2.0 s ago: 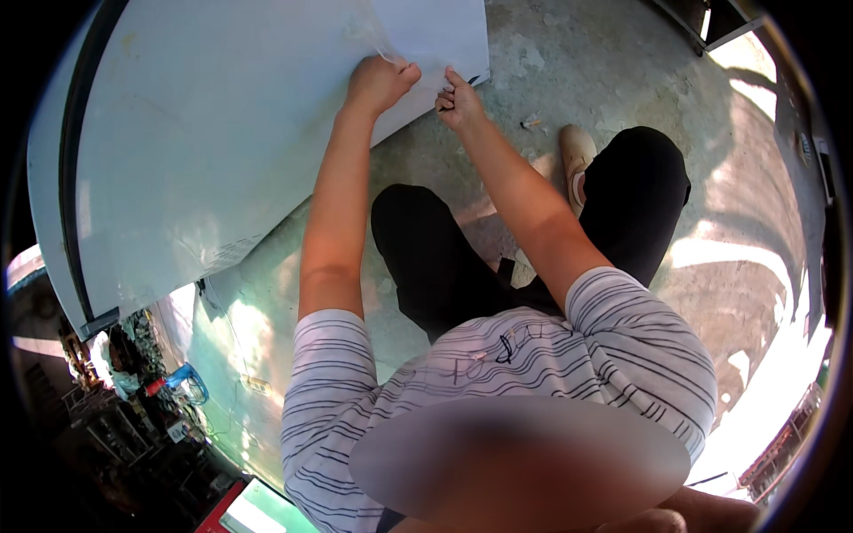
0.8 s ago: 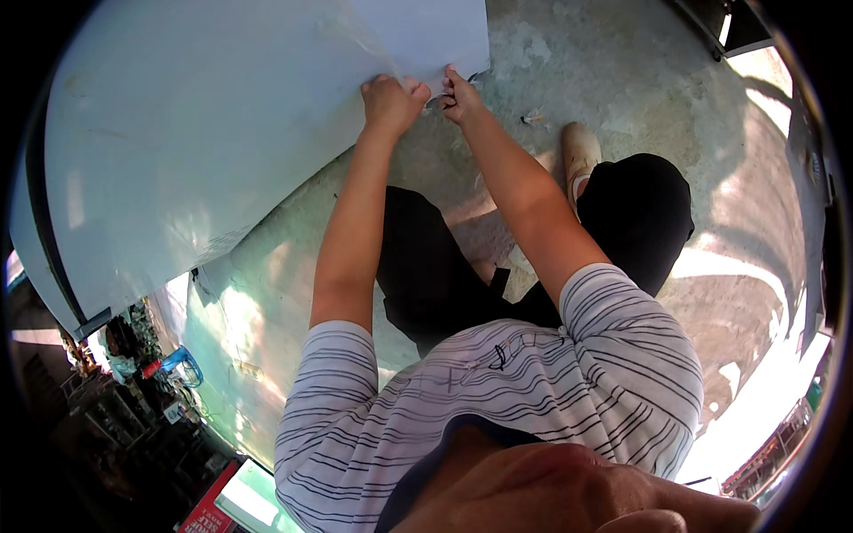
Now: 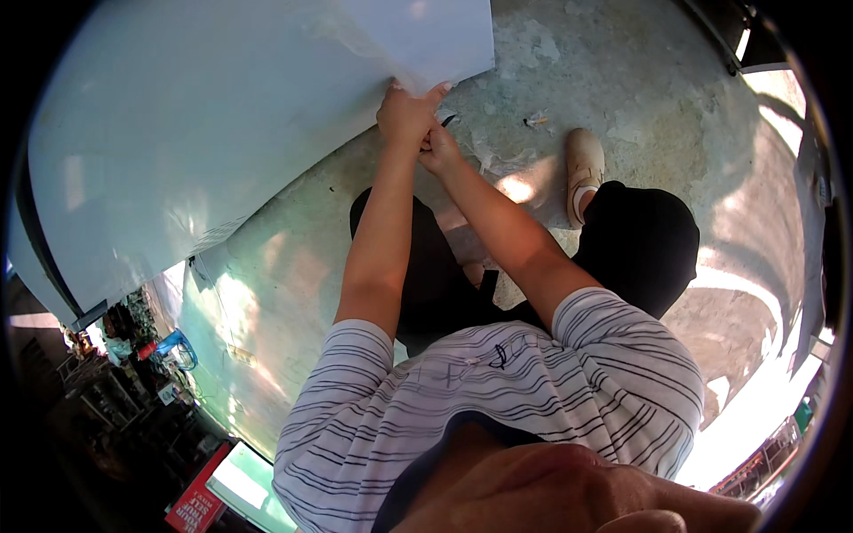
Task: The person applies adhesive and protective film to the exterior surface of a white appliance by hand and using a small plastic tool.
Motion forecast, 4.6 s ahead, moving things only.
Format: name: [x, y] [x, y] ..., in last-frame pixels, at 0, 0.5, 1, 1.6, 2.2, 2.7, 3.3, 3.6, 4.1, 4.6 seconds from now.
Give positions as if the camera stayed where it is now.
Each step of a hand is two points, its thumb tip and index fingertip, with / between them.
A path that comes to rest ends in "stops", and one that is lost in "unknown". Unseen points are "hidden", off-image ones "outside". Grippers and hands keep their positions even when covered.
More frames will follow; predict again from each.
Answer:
small black plastic scraper: [446, 121] [470, 92] [467, 94] [465, 101] [451, 117] [433, 144] [462, 97] [457, 93] [455, 111] [451, 96]
clear plastic film: [393, 67] [382, 83] [383, 86] [385, 89] [387, 90] [379, 99] [390, 94] stops
left hand: [437, 87]/[410, 90] [421, 95]/[415, 100] [422, 98]/[416, 103] [422, 104]/[416, 108] [413, 109]/[407, 113] [400, 124]/[391, 126] [402, 121]/[396, 123] stops
right hand: [423, 108]/[421, 121] [454, 76]/[452, 86] [447, 83]/[450, 91] [458, 83]/[450, 93] [435, 105]/[436, 115] [436, 120]/[430, 126] [441, 90]/[444, 90] [443, 92]/[444, 94] [436, 106]/[441, 105] [433, 96]/[439, 97]

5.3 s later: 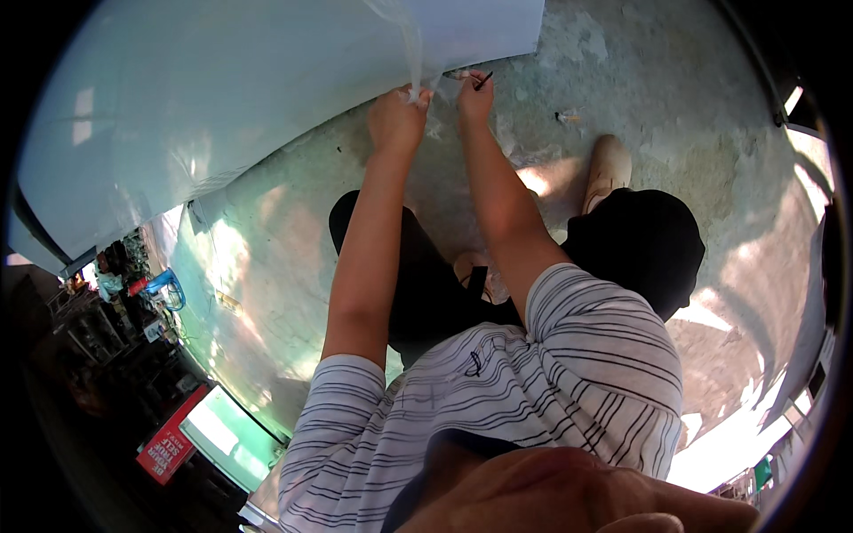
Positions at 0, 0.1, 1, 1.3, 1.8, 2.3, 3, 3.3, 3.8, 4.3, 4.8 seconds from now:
small black plastic scraper: [482, 81] [477, 78] [477, 75] [474, 71] [475, 76] [469, 76] [452, 100] [450, 91] [481, 83] [457, 91] [479, 80]
right hand: [461, 74]/[468, 74] [458, 72]/[466, 72] [454, 66]/[464, 68] [453, 65]/[461, 67] [454, 72]/[461, 72] [450, 75]/[450, 71] [461, 78]/[451, 78] [459, 67]/[450, 68] [456, 71]/[452, 74] [468, 76]/[462, 74] [463, 72]/[462, 70]

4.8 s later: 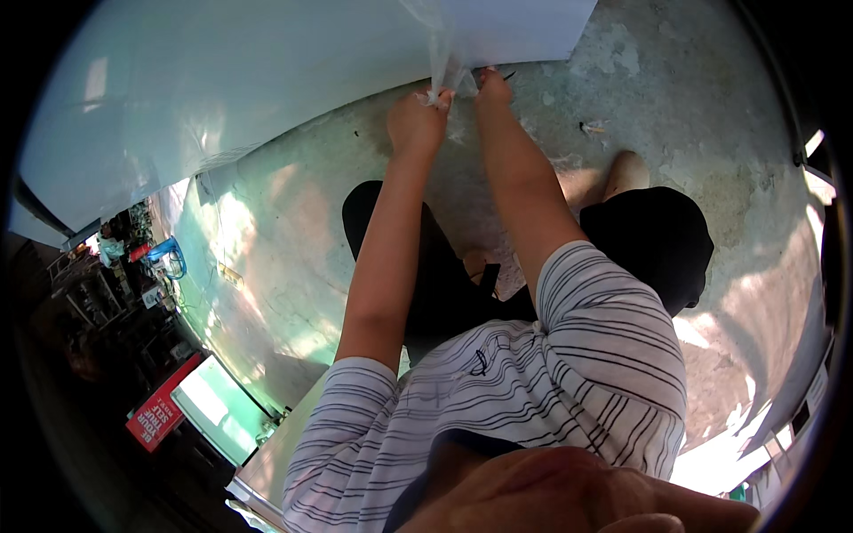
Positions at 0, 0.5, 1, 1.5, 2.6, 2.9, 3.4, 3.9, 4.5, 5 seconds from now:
small black plastic scraper: [505, 77] [479, 90] [455, 102] [421, 125] hidden hidden hidden hidden outside outside
clear plastic film: [443, 67] [437, 66] [438, 68] [424, 79] outside outside [420, 64] [395, 42] [368, 62] [367, 94]
left hand: [452, 93]/[445, 96] [449, 95]/[439, 98] [446, 96]/[436, 99] [421, 102]/[405, 102] outside outside outside outside outside outside
right hand: [490, 67]/[488, 65] [476, 65]/[467, 71] [453, 81]/[457, 84] [409, 97]/[413, 101] unknown

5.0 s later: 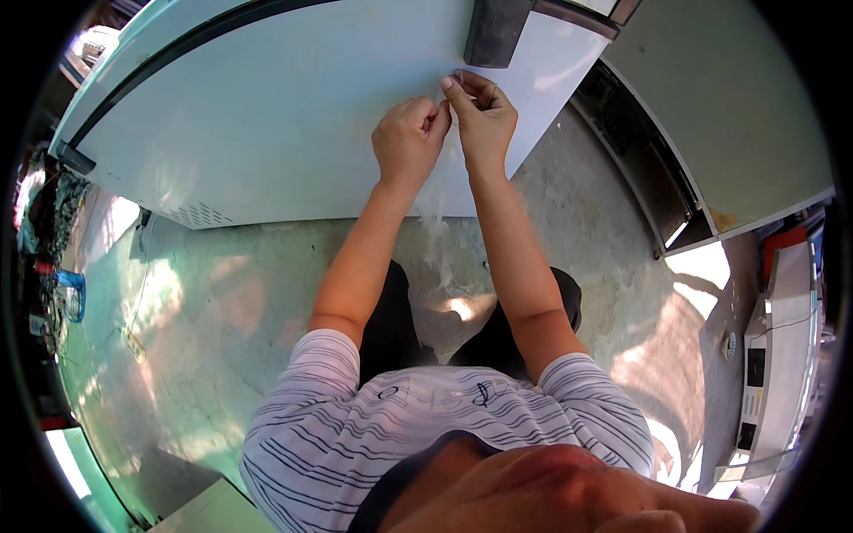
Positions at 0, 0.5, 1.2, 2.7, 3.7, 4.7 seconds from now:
small black plastic scraper: [476, 101] [481, 91] [475, 98] [475, 92] [464, 86] [562, 99]
clear plastic film: [437, 187] [433, 192] [439, 197] [429, 196] [426, 202] [449, 189]
left hand: [446, 106]/[428, 122] [426, 74]/[409, 69] [441, 61]/[436, 60] [420, 45]/[407, 58] [416, 84]/[399, 104] [436, 48]/[442, 43]
right hand: [449, 81]/[458, 80] [443, 75]/[445, 72] [440, 80]/[441, 77] [434, 67]/[438, 65] [433, 63]/[453, 69] [528, 82]/[539, 81]

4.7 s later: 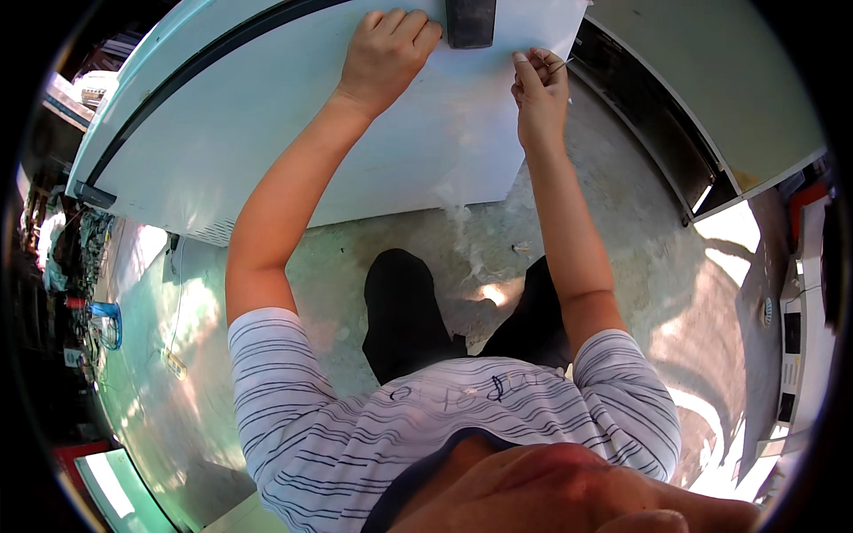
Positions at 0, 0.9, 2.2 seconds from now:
small black plastic scraper: [556, 68] [537, 74] [549, 71]
clear plastic film: [458, 173] [458, 184] [469, 111]
right hand: [519, 56]/[530, 55] [544, 63]/[530, 52] [549, 64]/[537, 53]

